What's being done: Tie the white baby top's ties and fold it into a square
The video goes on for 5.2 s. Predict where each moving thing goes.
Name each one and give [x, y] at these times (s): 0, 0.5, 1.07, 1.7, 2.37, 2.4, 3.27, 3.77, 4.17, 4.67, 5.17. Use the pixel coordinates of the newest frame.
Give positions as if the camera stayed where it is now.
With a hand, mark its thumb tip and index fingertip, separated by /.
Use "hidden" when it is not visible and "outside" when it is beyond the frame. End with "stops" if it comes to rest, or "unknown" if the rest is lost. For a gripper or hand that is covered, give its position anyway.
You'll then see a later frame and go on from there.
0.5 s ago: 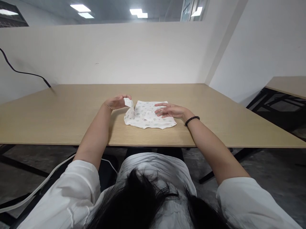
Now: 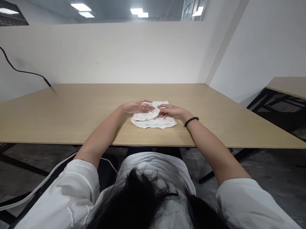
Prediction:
white patterned baby top: [153, 116] [153, 116] [153, 116] [154, 116] [154, 125] [154, 125] [155, 112] [155, 115] stops
left hand: [145, 106]/[152, 104] [146, 109]/[153, 107] [156, 117]/[158, 110] [151, 120]/[151, 111] [136, 147]/[139, 138] [136, 146]/[139, 138] [141, 105]/[139, 103] [139, 109]/[137, 104] [154, 113]/[153, 107] [152, 110]/[149, 104] [143, 107]/[144, 106]
right hand: [158, 111]/[156, 110] [157, 115]/[156, 111] [151, 117]/[149, 109] [156, 120]/[156, 103] [180, 149]/[172, 134] [181, 149]/[172, 135] [170, 107]/[173, 110] [170, 110]/[172, 111] [161, 109]/[162, 103] [156, 115]/[158, 107] [160, 114]/[163, 109]

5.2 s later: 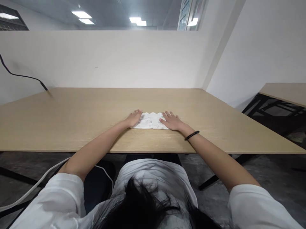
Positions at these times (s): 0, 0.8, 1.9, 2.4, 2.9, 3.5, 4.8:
white patterned baby top: [152, 121] [152, 121] [153, 121] [153, 120] [152, 119] [152, 122] [152, 161]
left hand: [142, 112]/[143, 111] [154, 118]/[152, 112] [138, 117]/[136, 116] [139, 113]/[136, 110] [136, 113]/[134, 111] [151, 120]/[151, 114] [150, 164]/[154, 162]
right hand: [159, 119]/[162, 113] [149, 114]/[149, 112] [168, 116]/[171, 117] [168, 113]/[169, 111] [171, 112]/[171, 112] [151, 119]/[147, 115] [156, 165]/[150, 163]

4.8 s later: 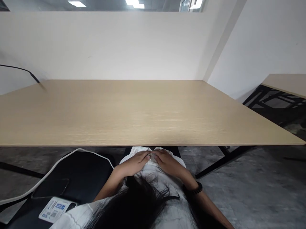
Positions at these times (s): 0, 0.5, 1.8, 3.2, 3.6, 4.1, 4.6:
white patterned baby top: [151, 155] [151, 157] [154, 157] [152, 160] [152, 160] [161, 172] [159, 171]
left hand: [150, 157]/[154, 154] [149, 158]/[151, 158] [154, 158]/[151, 161] [153, 166]/[150, 164] [152, 164]/[148, 164] [143, 154]/[141, 159] [153, 164]/[158, 160]
right hand: [156, 157]/[149, 155] [156, 158]/[152, 156] [162, 159]/[162, 159] [154, 166]/[154, 167] [156, 166]/[157, 169] [183, 154]/[184, 157] [168, 168]/[162, 160]

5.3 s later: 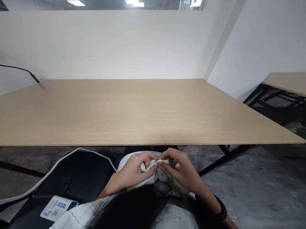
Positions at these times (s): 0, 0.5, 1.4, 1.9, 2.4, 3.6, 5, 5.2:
white patterned baby top: [158, 172] [158, 173] [159, 175] [156, 170] [156, 173] [154, 124] stops
left hand: [155, 167]/[156, 164] [156, 170]/[158, 165] [158, 175]/[157, 174] [133, 157]/[140, 159] [144, 165]/[144, 164] [140, 101]/[135, 100] [151, 111]/[151, 110] [151, 111]/[151, 110]
right hand: [160, 163]/[160, 163] [162, 168]/[160, 169] [165, 181]/[164, 183] [179, 158]/[173, 161] [170, 163]/[170, 166] [163, 99]/[165, 102] [154, 108]/[153, 108] [153, 108]/[152, 108]

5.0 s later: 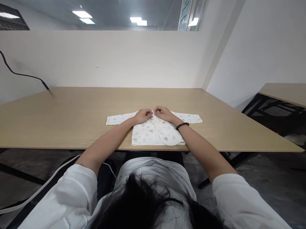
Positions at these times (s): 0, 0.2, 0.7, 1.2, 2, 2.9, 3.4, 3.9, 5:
left hand: [152, 117]/[153, 116] [153, 117]/[152, 117] [152, 117]/[152, 118] [152, 117]/[152, 118] [152, 116]/[151, 118] [151, 117]/[149, 118] [150, 118]/[152, 117] [150, 118]/[151, 118] [154, 124]/[153, 124]
right hand: [155, 114]/[154, 114] [154, 115]/[154, 115] [155, 116]/[154, 118] [155, 117]/[154, 119] [154, 116]/[154, 118] [153, 116]/[154, 117] [157, 117]/[154, 119] [155, 118]/[154, 120] [157, 122]/[157, 122]

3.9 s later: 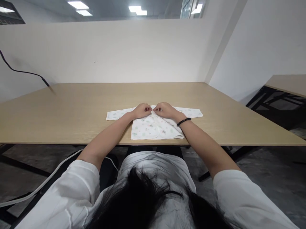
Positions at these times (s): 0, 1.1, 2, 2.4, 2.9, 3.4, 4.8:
left hand: [150, 113]/[152, 113] [155, 119]/[154, 119] [154, 117]/[152, 119] [154, 118]/[149, 118] [155, 116]/[154, 115] [153, 113]/[153, 112] [156, 124]/[155, 123]
right hand: [156, 113]/[155, 115] [158, 117]/[158, 118] [155, 120]/[156, 119] [156, 118]/[156, 118] [154, 117]/[161, 115] [153, 125]/[161, 121] [159, 123]/[159, 123]

